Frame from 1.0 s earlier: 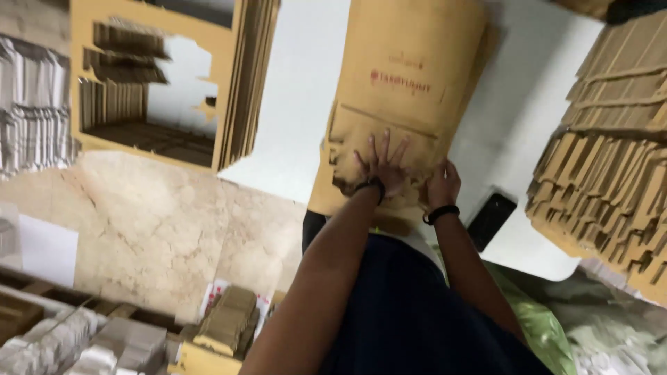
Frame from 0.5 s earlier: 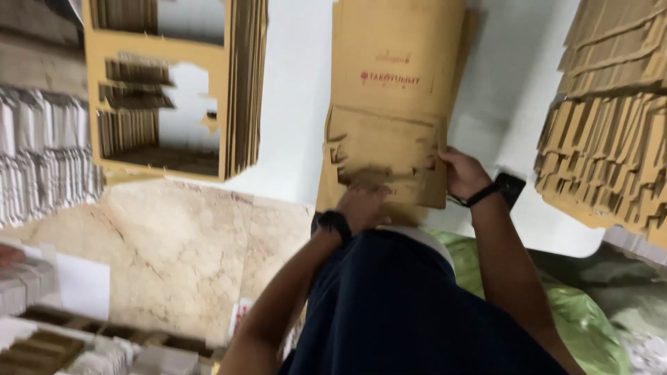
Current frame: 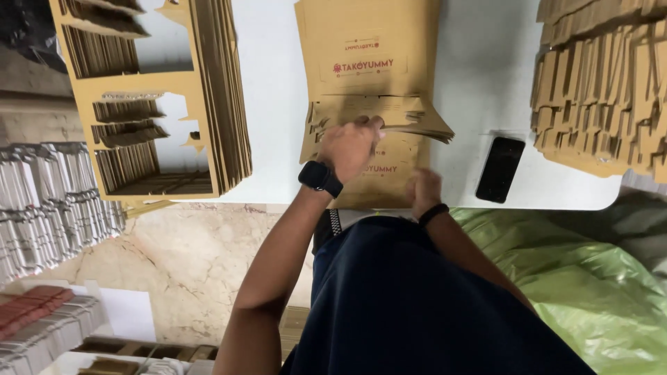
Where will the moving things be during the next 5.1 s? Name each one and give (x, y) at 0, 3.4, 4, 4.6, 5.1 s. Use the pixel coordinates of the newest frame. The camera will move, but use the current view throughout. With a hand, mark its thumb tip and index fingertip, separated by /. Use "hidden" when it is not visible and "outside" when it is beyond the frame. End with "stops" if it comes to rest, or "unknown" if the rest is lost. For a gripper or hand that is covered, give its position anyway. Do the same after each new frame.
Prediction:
bunch of die-cut brown cardboard sheets: (370, 78) (463, 60) (534, 71) (501, 48) outside
left hand: (372, 138)/(377, 133) outside outside unknown
right hand: (412, 169)/(420, 170) (454, 190)/(455, 174) (457, 185)/(462, 175) (583, 146)/(584, 140) (421, 195)/(427, 180)

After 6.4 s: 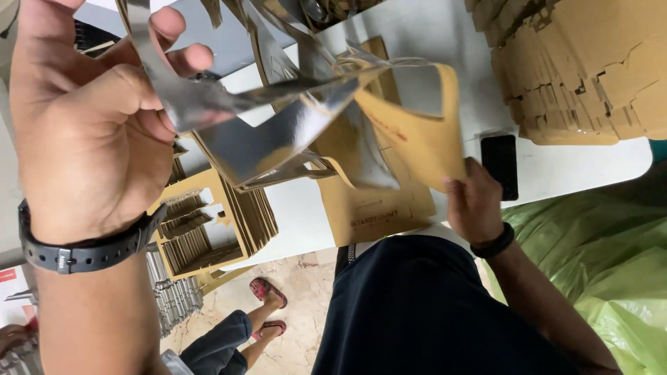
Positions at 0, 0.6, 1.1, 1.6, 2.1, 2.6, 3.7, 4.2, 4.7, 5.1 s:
bunch of die-cut brown cardboard sheets: (307, 109) (300, 111) (294, 117) (287, 109) (239, 106) (282, 133) (302, 101) (359, 107) (362, 85) (345, 135)
left hand: (158, 101)/outside (155, 89)/outside (156, 92)/(139, 5) (166, 108)/(158, 33) (186, 144)/(189, 94) (226, 215)/(243, 168) (275, 112)/(294, 80) (267, 67)/(242, 46) (133, 144)/(46, 83) (233, 92)/(195, 76)
right hand: (451, 176)/(452, 170) (503, 153)/(486, 140) (441, 163)/(436, 160) (437, 162)/(427, 148) (394, 164)/(386, 148) (332, 86)/(336, 74) (405, 130)/(402, 98) (386, 156)/(397, 130) (400, 165)/(408, 139) (407, 184)/(404, 169)

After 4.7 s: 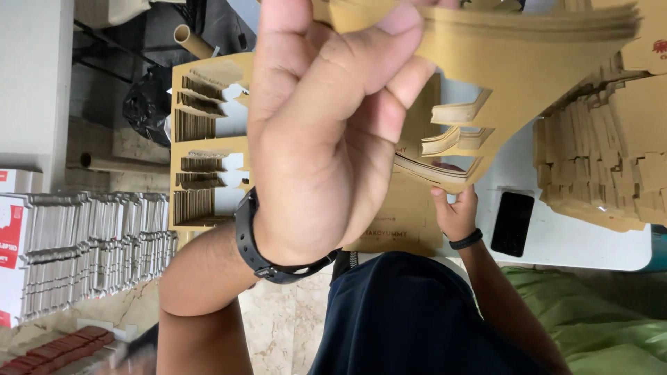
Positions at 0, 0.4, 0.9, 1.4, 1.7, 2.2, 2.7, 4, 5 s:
bunch of die-cut brown cardboard sheets: (459, 94) (412, 138) (388, 156) (390, 171) (387, 168) (388, 169) (390, 171) (385, 169) (373, 174)
left hand: (401, 32)/outside (422, 40)/(407, 15) (404, 89)/(417, 63) (331, 216)/(329, 214) (337, 220)/(344, 226) (351, 232)/(346, 233) (360, 239)/(349, 239) (355, 239)/(354, 249) (341, 248)/(352, 252)
right hand: (436, 187)/(449, 167) (432, 209)/(431, 195) (428, 220)/(424, 217) (427, 222)/(435, 224) (420, 220)/(434, 222) (421, 229)/(442, 231) (348, 239)/(357, 248) (357, 227)/(362, 238) (361, 247)/(378, 251)

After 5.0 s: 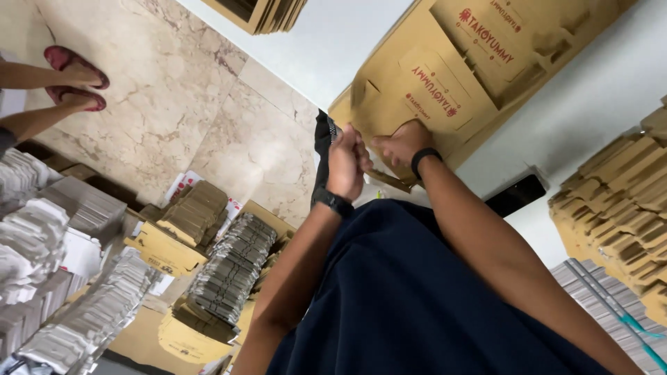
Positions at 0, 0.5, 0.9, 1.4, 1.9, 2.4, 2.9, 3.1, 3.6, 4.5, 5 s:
bunch of die-cut brown cardboard sheets: (459, 63) (458, 65) (450, 60) (454, 63) (454, 65) (455, 70) (458, 64) (444, 73) (445, 66) (457, 65) (458, 66)
left hand: (347, 126)/(359, 140) (336, 100)/(319, 95) (364, 116)/(381, 75) (404, 161)/(446, 135) (390, 65)/(379, 34) (398, 48)/(378, 53) (398, 56)/(375, 61) (408, 43)/(381, 58) (398, 50)/(368, 59) (379, 98)/(372, 85) (384, 98)/(365, 85)
right hand: (371, 141)/(385, 156) (426, 160)/(421, 177) (408, 173)/(394, 177) (417, 177)/(399, 188) (409, 182)/(393, 190) (421, 111)/(413, 112) (386, 71)/(393, 91) (380, 90)/(379, 99) (387, 87)/(387, 97) (381, 85)/(387, 96) (372, 108)/(374, 121)

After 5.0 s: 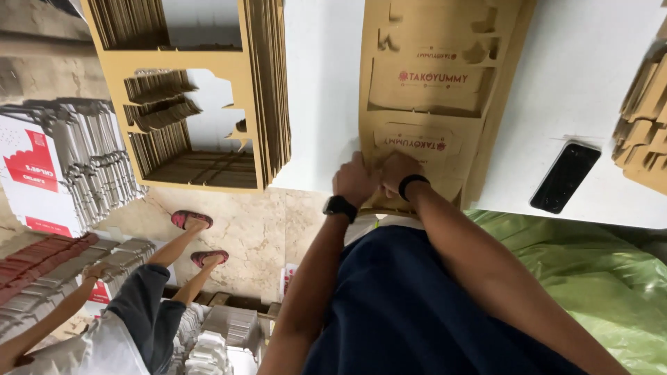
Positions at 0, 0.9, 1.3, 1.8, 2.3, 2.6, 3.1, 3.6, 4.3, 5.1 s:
left hand: (381, 171)/(363, 167) (372, 155)/(359, 142) (391, 169)/(385, 138) (367, 146)/(354, 142) (366, 154)/(357, 138) (368, 154)/(343, 133) (465, 153)/(413, 111) (457, 148)/(409, 107) (455, 149)/(406, 107) (475, 167)/(413, 122)
right hand: (377, 181)/(383, 191) (384, 147)/(378, 165) (392, 156)/(392, 162) (448, 148)/(446, 150) (465, 141)/(462, 149) (466, 144)/(466, 141) (466, 150)/(468, 146) (453, 134)/(470, 142) (450, 156)/(491, 165) (465, 172)/(468, 165)

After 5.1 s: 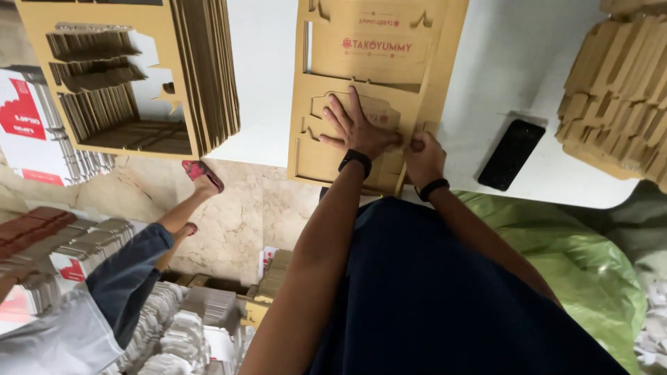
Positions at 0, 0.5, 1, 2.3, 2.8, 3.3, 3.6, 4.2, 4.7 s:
bunch of die-cut brown cardboard sheets: (365, 83) (360, 86) (366, 87) (366, 75) (365, 67) (366, 70) (359, 69) (360, 67) (362, 73)
left hand: (409, 136)/(348, 88) (395, 135)/(347, 88) (389, 135)/(351, 87) (389, 141)/(381, 105) (386, 121)/(360, 86) (385, 124)/(366, 86) (378, 120)/(357, 85) (385, 120)/(358, 83) (378, 119)/(364, 86)
right hand: (407, 144)/(413, 139) (397, 152)/(404, 153) (393, 168)/(409, 165) (390, 154)/(395, 149) (397, 130)/(391, 132) (399, 128)/(402, 155) (388, 122)/(404, 130) (394, 110)/(390, 116) (399, 109)/(394, 126)

